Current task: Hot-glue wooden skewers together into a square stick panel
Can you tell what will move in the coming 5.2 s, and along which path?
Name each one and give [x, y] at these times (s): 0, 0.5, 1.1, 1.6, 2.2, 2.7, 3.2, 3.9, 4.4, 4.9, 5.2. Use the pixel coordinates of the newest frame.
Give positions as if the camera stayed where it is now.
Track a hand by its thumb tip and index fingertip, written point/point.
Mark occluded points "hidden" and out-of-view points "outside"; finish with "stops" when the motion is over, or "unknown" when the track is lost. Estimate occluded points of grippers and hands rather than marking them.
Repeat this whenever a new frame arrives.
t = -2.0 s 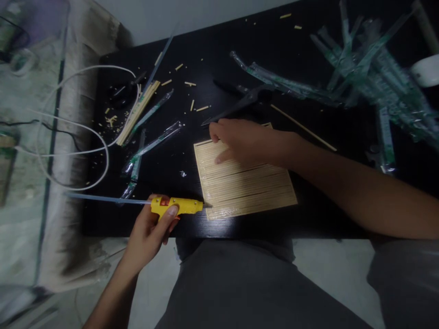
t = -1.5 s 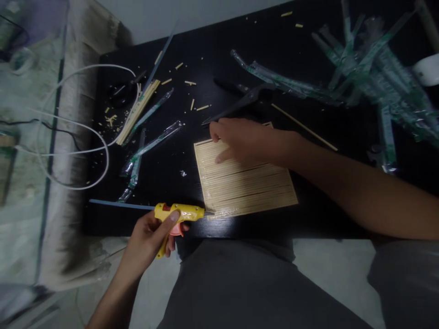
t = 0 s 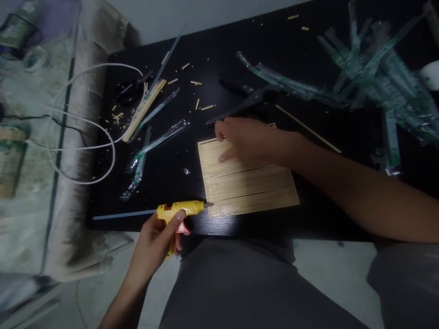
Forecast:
yellow hot glue gun: [178, 212] [177, 214] [180, 205] [178, 190] [176, 195] [178, 203] [181, 209] [177, 189] [173, 196] [173, 193] [171, 187]
left hand: [183, 211]/[184, 231] [184, 213]/[184, 233] [187, 204]/[186, 223] [184, 188]/[186, 207] [183, 193]/[184, 213] [186, 203]/[185, 222] [187, 207]/[186, 228] [184, 187]/[185, 207] [181, 197]/[183, 209] [181, 192]/[173, 208] [180, 186]/[170, 196]
right hand: [222, 158]/[220, 143] [222, 159]/[221, 144] [222, 159]/[224, 148] [222, 160]/[225, 149] [222, 160]/[225, 148] [222, 160]/[225, 149] stops

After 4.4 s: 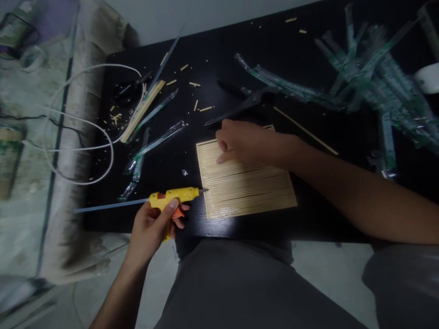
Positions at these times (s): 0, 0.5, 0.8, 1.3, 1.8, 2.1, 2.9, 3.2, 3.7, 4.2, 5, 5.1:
yellow hot glue gun: [171, 197] [171, 194] [170, 188] [171, 183] [169, 174] [175, 176] [178, 202] [175, 183] [175, 193] [174, 194] [169, 190] [165, 184]
left hand: [180, 198]/[181, 210] [179, 193]/[171, 209] [179, 187]/[169, 197] [178, 181]/[176, 195] [177, 172]/[175, 187] [180, 175]/[180, 194] [183, 199]/[181, 219] [179, 181]/[179, 200] [181, 189]/[179, 207] [179, 193]/[176, 203] [174, 189]/[174, 204] [170, 183]/[172, 198]
right hand: [221, 162]/[226, 153] [221, 162]/[226, 153] [221, 162]/[226, 153] [221, 161]/[226, 153] [220, 161]/[225, 152] [220, 161]/[225, 152] [220, 161]/[225, 152] [220, 162]/[226, 153] [221, 161]/[227, 153] [220, 160]/[225, 154] [215, 175]/[225, 156] [215, 175]/[224, 156]

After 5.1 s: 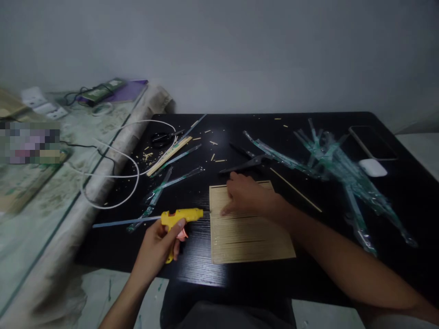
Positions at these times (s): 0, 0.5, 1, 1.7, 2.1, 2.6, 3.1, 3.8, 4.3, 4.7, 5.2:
yellow hot glue gun: [179, 218] [183, 195] [186, 190] [188, 195] [187, 200] [186, 189] [190, 190] [189, 205] [188, 220] [189, 210] [187, 219]
left hand: [186, 217]/[181, 233] [189, 194]/[188, 209] [191, 188]/[188, 207] [195, 193]/[186, 201] [195, 199]/[185, 207] [191, 188]/[190, 203] [195, 188]/[191, 205] [196, 203]/[187, 221] [196, 220]/[183, 239] [196, 209]/[187, 224] [194, 220]/[184, 237]
right hand: [222, 216]/[231, 200] [227, 206]/[233, 199] stops

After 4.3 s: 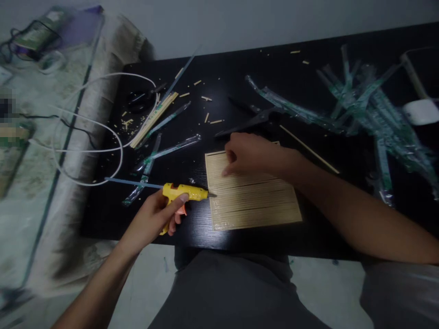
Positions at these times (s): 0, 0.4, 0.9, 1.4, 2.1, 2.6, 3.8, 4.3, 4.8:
yellow hot glue gun: [182, 194] [183, 183] [181, 193] [175, 185] [177, 191] [177, 190] [181, 170] [182, 191] [184, 202]
left hand: [190, 194]/[179, 212] [189, 182]/[183, 197] [188, 193]/[181, 210] [182, 184]/[176, 203] [183, 189]/[177, 208] [184, 190]/[178, 208] [188, 169]/[182, 183] [188, 191]/[181, 206] [190, 202]/[180, 218]

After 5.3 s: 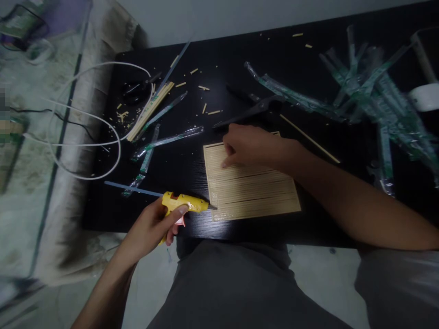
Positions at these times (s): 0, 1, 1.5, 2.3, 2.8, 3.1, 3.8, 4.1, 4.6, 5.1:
yellow hot glue gun: [182, 204] [129, 168] [136, 171] [183, 192] [183, 206] [183, 211] [181, 173] [179, 160] [179, 152] [179, 163]
left hand: [189, 205]/[179, 216] [129, 157]/[142, 176] [144, 177]/[144, 195] [190, 194]/[184, 207] [191, 210]/[182, 223] [189, 213]/[180, 224] [186, 175]/[181, 187] [185, 163]/[180, 174] [185, 153]/[181, 167] [185, 164]/[181, 180]

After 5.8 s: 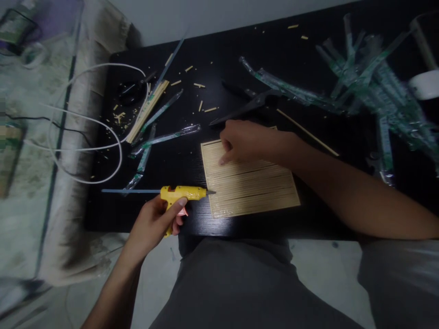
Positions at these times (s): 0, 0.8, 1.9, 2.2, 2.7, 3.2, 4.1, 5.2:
yellow hot glue gun: [180, 195] [181, 196] [157, 141] [167, 141] [197, 126] [182, 153] [155, 152] [159, 160]
left hand: [188, 199]/[182, 214] [190, 198]/[182, 213] [169, 146]/[162, 149] [180, 151]/[174, 146] [205, 137]/[206, 142] [195, 164]/[197, 178] [165, 155]/[176, 157] [169, 166]/[176, 174]
right hand: [222, 164]/[227, 154] [223, 164]/[228, 154] [237, 149]/[242, 147] [236, 194]/[237, 180] [263, 223]/[256, 217] [283, 203]/[289, 187] [215, 192]/[205, 178] [214, 176]/[214, 164]

